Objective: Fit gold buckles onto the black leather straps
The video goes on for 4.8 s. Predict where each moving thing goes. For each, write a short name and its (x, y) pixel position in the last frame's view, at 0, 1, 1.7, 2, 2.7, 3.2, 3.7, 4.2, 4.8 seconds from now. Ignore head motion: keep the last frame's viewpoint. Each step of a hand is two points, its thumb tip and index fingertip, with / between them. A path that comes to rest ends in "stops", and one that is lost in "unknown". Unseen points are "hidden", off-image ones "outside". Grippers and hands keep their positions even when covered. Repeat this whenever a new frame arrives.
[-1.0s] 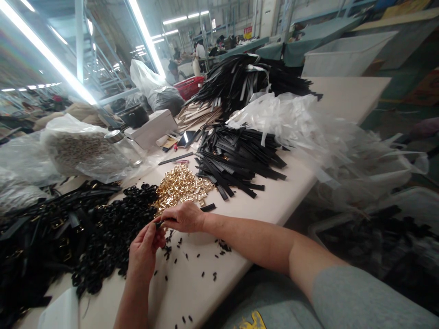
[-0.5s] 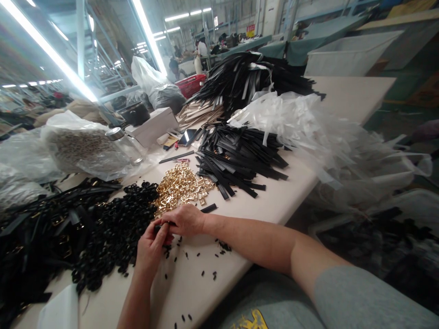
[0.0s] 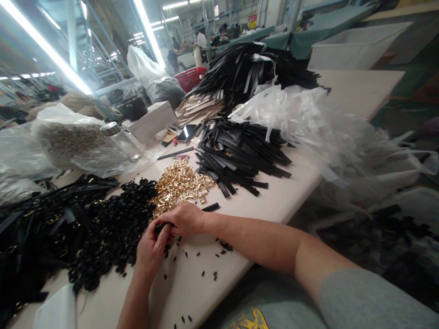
black leather strap with gold buckle: (162, 227) (163, 221) (161, 219) (161, 219) (163, 219) (163, 219) (162, 219) (161, 219) (156, 218)
left hand: (169, 225)/(166, 222) (163, 224)/(158, 219) (157, 222)/(155, 217) (161, 224)/(158, 221) (157, 223)/(156, 222) (156, 223)/(155, 223) (152, 223)/(151, 224) (149, 222)/(148, 224) (149, 222)/(146, 220)
right hand: (166, 230)/(159, 224) (160, 227)/(161, 220) (162, 222)/(163, 217) (163, 221)/(165, 218) (158, 230)/(157, 205) (159, 229)/(160, 217) (162, 224)/(167, 217) (161, 228)/(161, 216) (164, 222)/(161, 219)

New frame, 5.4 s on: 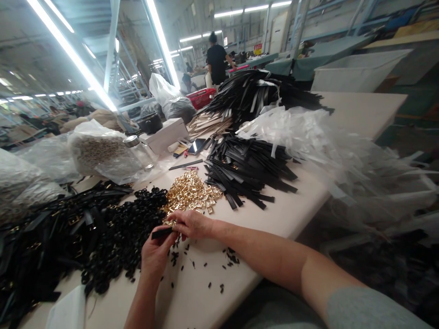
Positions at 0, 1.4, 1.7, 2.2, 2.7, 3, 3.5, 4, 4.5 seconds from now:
left hand: (178, 233)/(171, 229) (173, 234)/(170, 231) (168, 232)/(164, 230) (169, 233)/(164, 232) (170, 233)/(165, 231) (170, 233)/(165, 233) (173, 235)/(170, 230) (168, 230)/(166, 228) (168, 231)/(165, 232)
right hand: (172, 229)/(166, 224) (171, 237)/(165, 231) (171, 234)/(167, 230) (173, 234)/(172, 229) (173, 233)/(173, 230) (172, 234)/(172, 229) (172, 230)/(174, 227) (173, 233)/(172, 229) (173, 233)/(173, 231)

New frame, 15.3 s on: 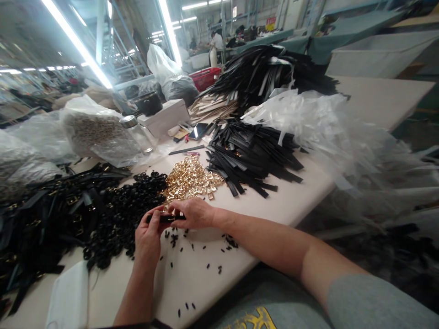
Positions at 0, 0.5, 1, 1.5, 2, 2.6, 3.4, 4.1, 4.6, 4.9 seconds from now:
black leather strap with gold buckle: (167, 218) (168, 214) (170, 215) (166, 212) (168, 215) (166, 213) (166, 211) (166, 212) (167, 209) (170, 208)
left hand: (158, 210)/(162, 208) (166, 213)/(164, 211) (173, 215)/(167, 214) (164, 213)/(158, 208) (171, 216)/(167, 214) (165, 213)/(162, 212) (164, 212)/(162, 211) (163, 211)/(162, 211) (147, 208)/(156, 203) (149, 208)/(159, 202)
right hand: (170, 225)/(170, 212) (174, 218)/(174, 213) (171, 224)/(176, 216) (171, 216)/(170, 208) (170, 223)/(170, 212) (174, 215)/(168, 207) (169, 214)/(171, 205) (174, 214)/(176, 210) (178, 211)/(183, 211) (180, 210)/(184, 212)

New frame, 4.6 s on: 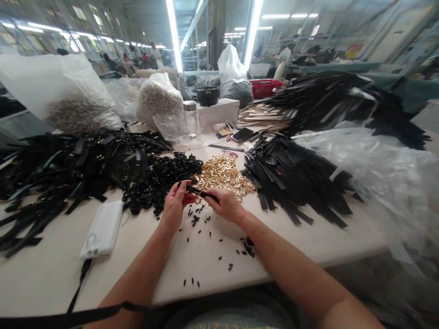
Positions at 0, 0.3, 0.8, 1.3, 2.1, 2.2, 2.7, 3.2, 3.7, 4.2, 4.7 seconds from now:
left hand: (186, 183)/(190, 183) (187, 184)/(192, 183) (193, 188)/(200, 188) (196, 190)/(199, 190) (201, 196)/(201, 192) (200, 195)/(201, 193) (200, 197)/(195, 192) (201, 199)/(198, 196) (201, 199)/(199, 196) (200, 200)/(199, 199) (198, 196)/(193, 192)
right hand: (205, 198)/(207, 200) (206, 198)/(208, 201) (204, 201)/(205, 203) (204, 201)/(210, 206) (205, 199)/(209, 205) (205, 199)/(209, 205) (203, 199)/(203, 195) (205, 199)/(202, 196) (206, 198)/(199, 195) (207, 198)/(199, 197) (205, 207)/(194, 197)

